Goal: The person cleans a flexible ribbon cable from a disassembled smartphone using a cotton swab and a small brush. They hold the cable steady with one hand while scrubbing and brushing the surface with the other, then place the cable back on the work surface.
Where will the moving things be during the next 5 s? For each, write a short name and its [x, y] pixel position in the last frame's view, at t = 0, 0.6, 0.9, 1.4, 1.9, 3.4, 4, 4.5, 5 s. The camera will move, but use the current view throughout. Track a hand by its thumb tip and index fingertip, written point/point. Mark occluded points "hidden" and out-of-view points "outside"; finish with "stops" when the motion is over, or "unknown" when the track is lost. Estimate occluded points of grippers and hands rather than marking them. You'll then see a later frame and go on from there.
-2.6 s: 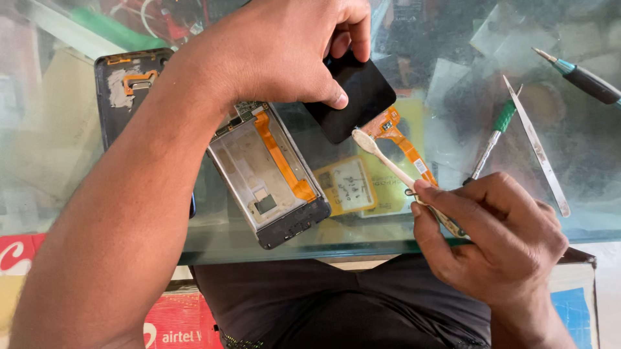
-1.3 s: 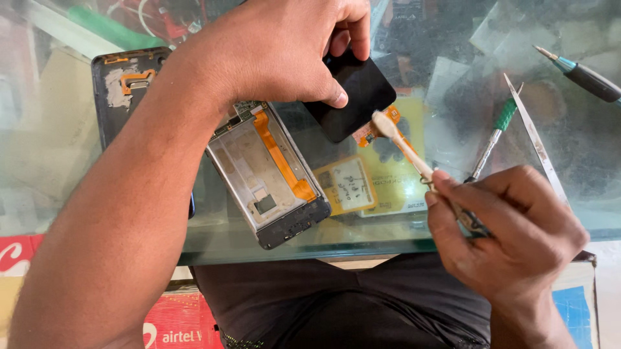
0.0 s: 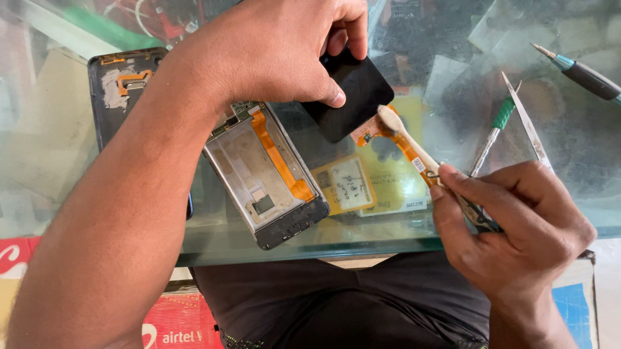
cream toothbrush with blue bristles: [430, 165] [413, 176] [425, 168] [412, 183] [413, 181] [434, 174] [437, 173] [422, 175] [419, 178]
right hand: [438, 186]/[446, 168] [428, 193]/[439, 185] [436, 186]/[445, 171] [433, 194]/[441, 183] [426, 197]/[431, 185] [453, 192]/[465, 176] [455, 192]/[468, 178] [440, 199]/[449, 183] [436, 198]/[443, 188]

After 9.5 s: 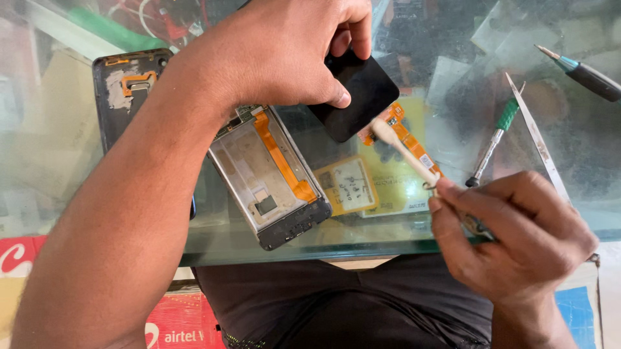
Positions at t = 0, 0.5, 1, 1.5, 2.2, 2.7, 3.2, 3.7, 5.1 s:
cream toothbrush with blue bristles: [426, 174] [414, 187] [413, 187] [424, 175] [427, 173] [429, 171] [418, 180] [413, 187] [414, 185]
right hand: [447, 194]/[456, 182] [430, 201]/[436, 196] [431, 204]/[439, 196] [441, 188]/[448, 182] [442, 192]/[451, 179] [439, 185]/[450, 178] [436, 197]/[446, 188] [434, 198]/[442, 185] [433, 200]/[443, 193]

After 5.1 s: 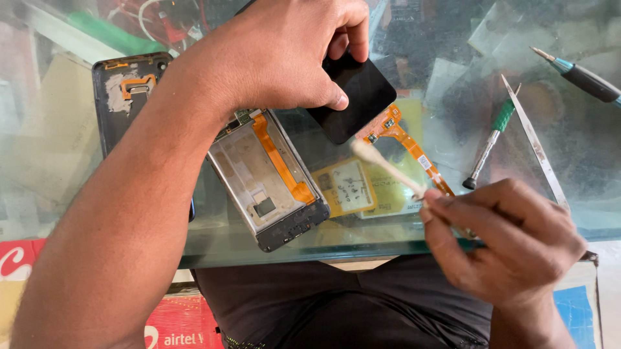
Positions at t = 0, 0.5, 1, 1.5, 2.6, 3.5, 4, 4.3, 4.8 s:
cream toothbrush with blue bristles: [412, 186] [423, 179] [413, 186] [404, 195] [426, 182] [424, 179] [424, 179] [415, 185] [420, 178]
right hand: [431, 201]/[441, 193] [436, 197]/[442, 182] [428, 199]/[440, 191] [423, 206]/[430, 202] [438, 197]/[447, 189] [437, 197]/[445, 189] [439, 191]/[447, 187] [436, 190]/[447, 187] [441, 190]/[453, 185]

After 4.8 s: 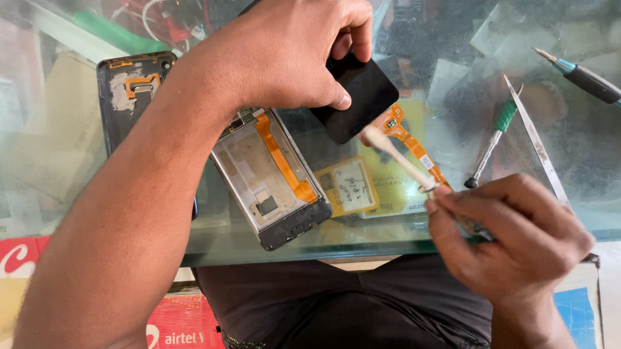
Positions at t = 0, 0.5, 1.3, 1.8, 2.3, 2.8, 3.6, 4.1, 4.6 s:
cream toothbrush with blue bristles: [422, 178] [433, 170] [429, 169] [424, 173] [418, 182] [412, 187] [420, 179] [431, 169] [430, 170]
right hand: [443, 190]/[454, 186] [454, 190]/[466, 181] [445, 192]/[454, 184] [443, 191]/[453, 185] [437, 194]/[447, 188] [431, 194]/[443, 190] [437, 193]/[450, 193] [450, 187]/[460, 178] [439, 187]/[451, 183]

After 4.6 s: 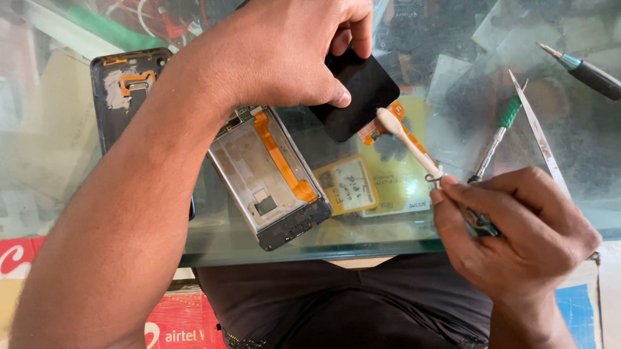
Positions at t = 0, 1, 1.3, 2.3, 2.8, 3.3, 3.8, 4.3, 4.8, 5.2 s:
cream toothbrush with blue bristles: [431, 168] [429, 182] [520, 172] [532, 40] [532, 40] [532, 40] [532, 40] hidden hidden hidden
green-grip precision screwdriver: [501, 132] [501, 132] [501, 132] [501, 132] [474, 135] [544, 112] [486, 26] [472, 68] [456, 66] [457, 46]
black phone display with orange ribbon cable: [354, 90] [353, 90] [352, 90] [354, 85] [356, 83] [356, 84] [355, 86] [352, 89] [350, 93] [339, 79]
left hand: [337, 105]/[352, 53] [343, 104]/[357, 49] [336, 102]/[351, 51] [337, 99]/[352, 49] [339, 97]/[356, 47] [344, 99]/[359, 45] [345, 103]/[356, 48] [340, 107]/[348, 52] [340, 115]/[351, 56] [324, 95]/[337, 41]
right hand: [440, 185]/[452, 181] [449, 198]/[466, 190] [522, 202]/[532, 190] [567, 167]/[556, 146] [504, 121]/[493, 123] [521, 93]/[525, 85] [457, 9]/[427, 37] [431, 111]/[422, 100] [435, 109]/[423, 104] [428, 82]/[416, 75]

